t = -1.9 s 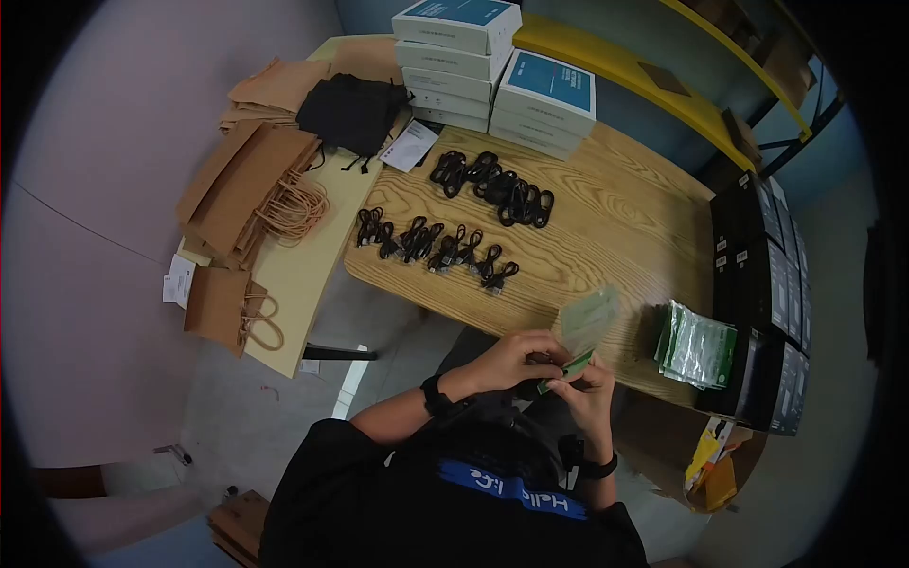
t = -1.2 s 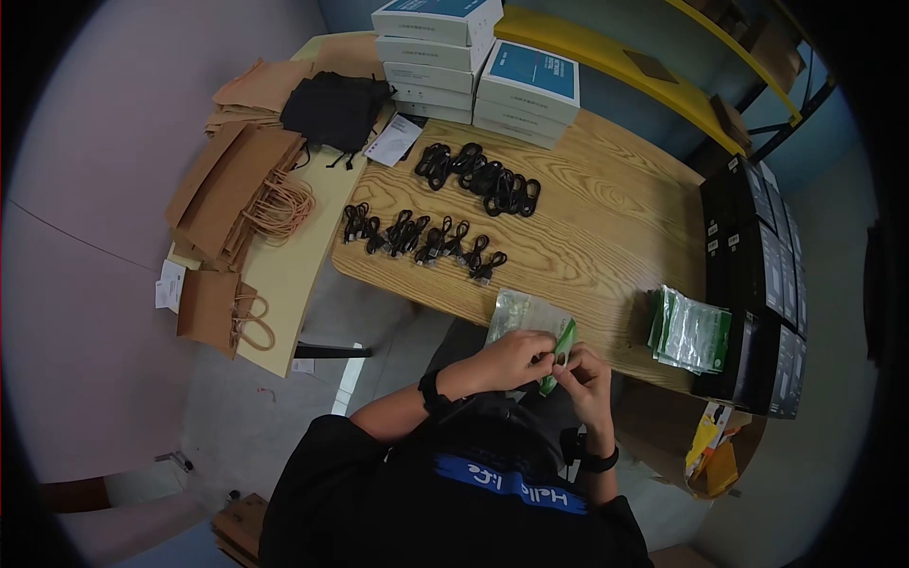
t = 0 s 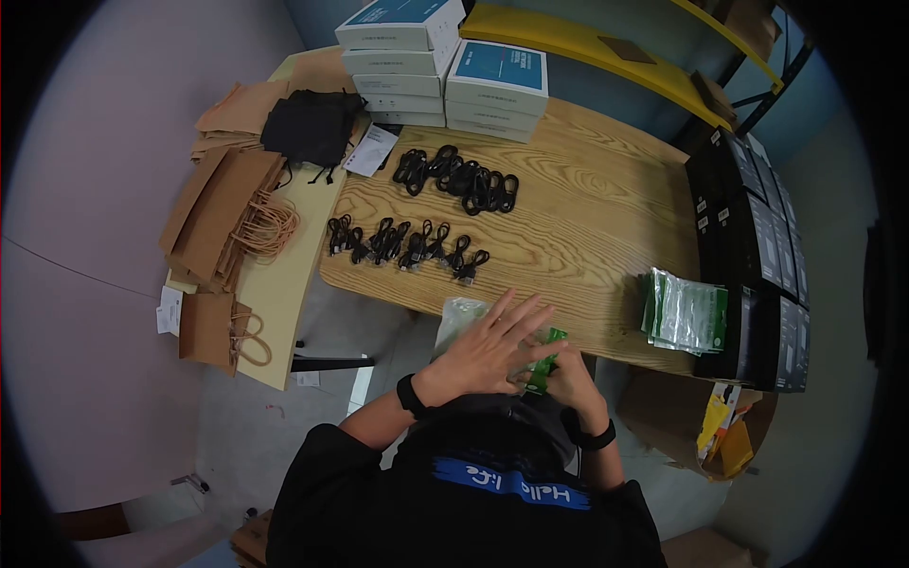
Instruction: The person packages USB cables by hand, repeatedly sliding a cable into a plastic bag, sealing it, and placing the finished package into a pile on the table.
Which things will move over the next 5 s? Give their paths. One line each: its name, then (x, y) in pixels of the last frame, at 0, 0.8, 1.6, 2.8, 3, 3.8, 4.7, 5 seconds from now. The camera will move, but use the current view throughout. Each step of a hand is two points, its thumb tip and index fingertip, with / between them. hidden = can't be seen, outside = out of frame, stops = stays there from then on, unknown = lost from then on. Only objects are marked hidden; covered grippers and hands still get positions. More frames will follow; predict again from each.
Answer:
clear plastic bag with green header: (490, 338) (427, 322) (447, 315) (495, 343) (501, 353) (509, 368) (592, 262) (594, 190)
small coiled black USB cable: (466, 258) (466, 258) (505, 312) (499, 348) (503, 358) (518, 374) (591, 287) (594, 210)
left hand: (526, 389)/(566, 343) (452, 354)/(450, 287) (471, 343)/(465, 277) (491, 333)/(486, 305) (492, 332)/(489, 328) (516, 324)/(523, 326) (517, 296)/(525, 290) (522, 295)/(525, 290)
right hand: (521, 374)/(525, 340) (495, 274)/(489, 257) (522, 322)/(522, 314) (527, 348)/(531, 338) (529, 348)/(532, 332) (539, 350)/(532, 340) (594, 301)/(589, 298) (594, 224)/(589, 219)

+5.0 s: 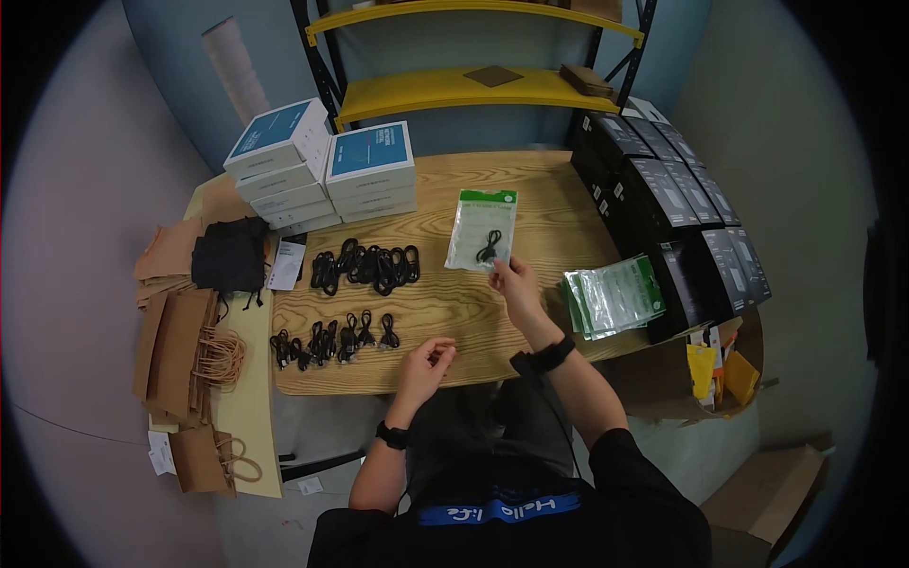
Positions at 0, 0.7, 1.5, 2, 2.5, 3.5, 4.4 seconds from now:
clear plastic bag with green header: (481, 230) (511, 170) (444, 180) (464, 176) (486, 180) (573, 239) (577, 246)
small coiled black USB cable: (489, 247) (522, 181) (450, 189) (468, 188) (496, 193) hidden (568, 251)
right hand: (493, 260)/(487, 257) (533, 184)/(530, 184) (450, 220)/(457, 197) (447, 233)/(458, 201) (469, 233)/(488, 205) (535, 260)/(549, 250) (602, 312)/(603, 308)

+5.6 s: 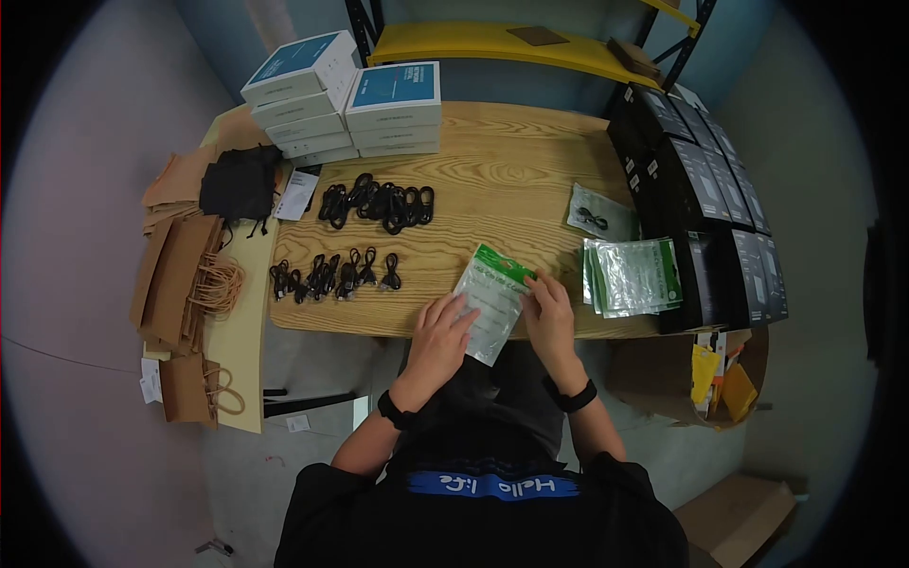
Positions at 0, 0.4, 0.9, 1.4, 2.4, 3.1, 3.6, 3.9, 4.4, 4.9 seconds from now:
clear plastic bag with green header: (490, 301) (480, 309) (475, 307) (458, 325) (373, 338) (400, 317) (443, 339) (448, 339) (478, 297) (597, 210)
small coiled black USB cable: (391, 273) (391, 273) (391, 273) (391, 273) (415, 284) (408, 329) (444, 357) (457, 346) (477, 328) (581, 222)
left hand: (465, 334)/(476, 310) (468, 333)/(473, 317) (475, 337)/(478, 313) (488, 362)/(490, 295) (398, 356)/(370, 307) (426, 338)/(393, 287) (439, 334)/(425, 309) (428, 327)/(430, 330) (392, 309)/(414, 287) (397, 302)/(378, 279)
right hand: (519, 300)/(523, 285) (520, 302)/(526, 292) (516, 311)/(527, 298) (498, 333)/(507, 332) (427, 290)/(421, 278) (440, 319)/(441, 296) (463, 332)/(460, 311) (462, 336)/(461, 332) (511, 287)/(502, 298) (635, 221)/(624, 216)

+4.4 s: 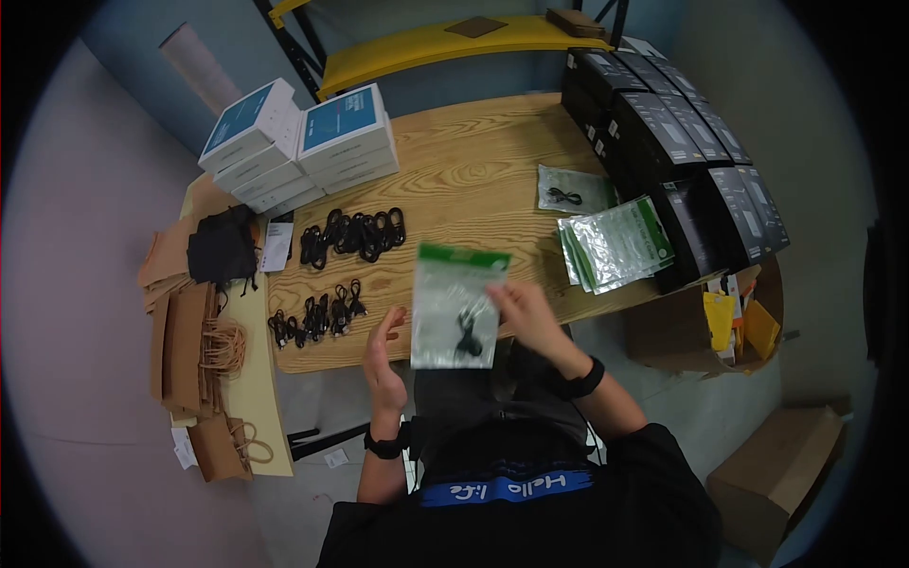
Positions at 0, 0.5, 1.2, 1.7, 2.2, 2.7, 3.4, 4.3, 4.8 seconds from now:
clear plastic bag with green header: (457, 307) (566, 187) (557, 188) stops
clear plastic bag with green header: (619, 243) (619, 243) (619, 243) (611, 245) (537, 262) (450, 327) (421, 346) (429, 349) (402, 348)
small coiled black USB cable: (467, 335) (552, 203) (543, 200) stops
small coiled black USB cable: (355, 298) (354, 296) (412, 299) stops
left hand: (376, 337)/(394, 311) (389, 327)/(366, 309) (436, 336)/(427, 313) (441, 340)/(433, 318) (440, 329)/(431, 310) (421, 359)/(422, 345) (468, 367)/(439, 310) (461, 368)/(452, 335) (433, 363)/(409, 335)
right hand: (489, 289)/(484, 301) (606, 188)/(595, 185) (627, 264)/(660, 248) (650, 258)/(662, 245) (602, 270)/(608, 245) (495, 319)/(497, 297) (472, 343)/(467, 325) (473, 333)/(460, 325) (437, 312)/(420, 302)

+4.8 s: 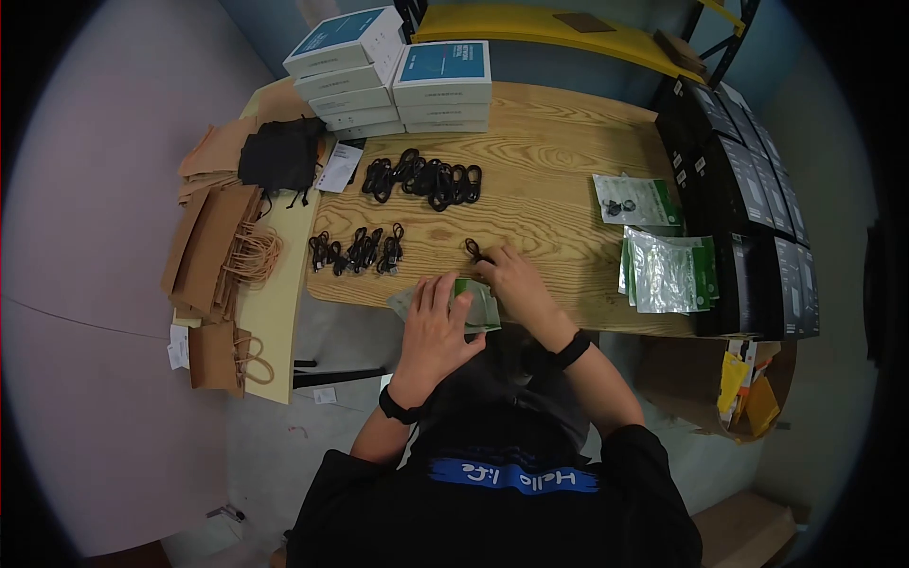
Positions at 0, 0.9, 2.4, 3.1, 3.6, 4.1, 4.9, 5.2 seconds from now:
clear plastic bag with green header: (449, 305) (455, 300) (509, 288) (621, 194) stops
clear plastic bag with green header: (672, 273) (672, 273) (672, 273) (666, 270) (669, 274) (640, 275) (486, 306) (484, 308)
small coiled black USB cable: (477, 254) hidden (493, 320) (591, 184) stops
small coiled black USB cable: (392, 248) (392, 248) (392, 248) (420, 244) (502, 266) (509, 265) (508, 257) (508, 257)
left hand: (478, 330)/(467, 294) (483, 326)/(471, 286) (443, 277)/(464, 273) (420, 268)/(420, 258) (501, 302)/(507, 284) (506, 304)/(503, 275) (533, 334)/(532, 276) (521, 339)/(546, 291)
right hand: (493, 279)/(480, 265) (491, 306)/(485, 283) (553, 274)/(547, 265) (696, 254)/(705, 245) (699, 306)/(708, 310) (683, 323)/(690, 306) (543, 321)/(539, 314) (540, 324)/(540, 317)

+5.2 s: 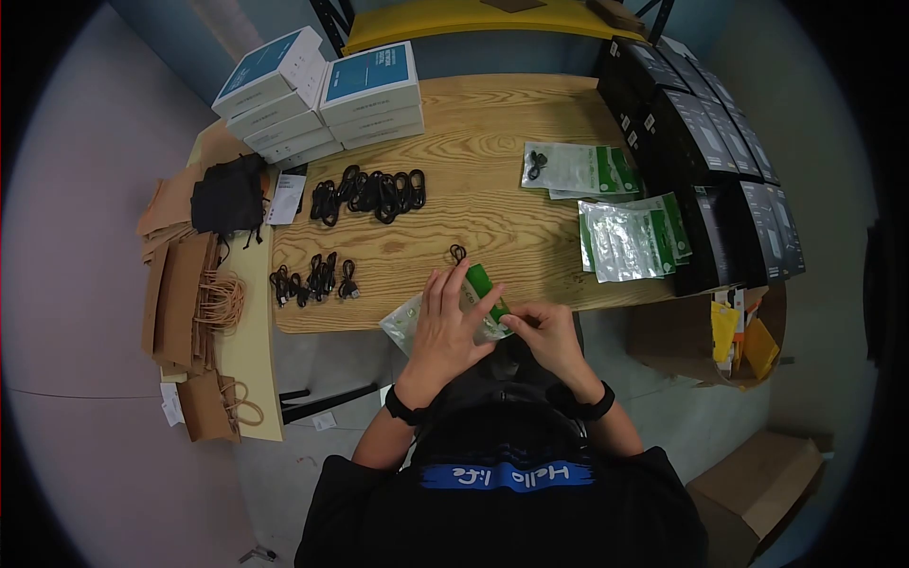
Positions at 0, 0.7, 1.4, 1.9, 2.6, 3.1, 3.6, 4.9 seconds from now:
clear plastic bag with green header: (446, 314) (454, 313) (456, 315) (459, 317) (451, 322) (444, 332) (412, 315) (442, 300)
small coiled black USB cable: (457, 256) (457, 256) (457, 256) (457, 256) (457, 256) (457, 256) (458, 267) (429, 329)
left hand: (490, 338)/(502, 286) (495, 343)/(507, 298) (498, 342)/(508, 304) (492, 344)/(492, 314) (490, 353)/(500, 302) (449, 362)/(453, 310) (412, 346)/(387, 298) (443, 337)/(424, 279)
right hand: (505, 319)/(505, 312) (506, 321)/(508, 321) (503, 328)/(509, 330) (505, 321)/(513, 329) (495, 325)/(484, 329) (482, 337)/(469, 348) (457, 285)/(457, 265) (471, 311)/(464, 278)

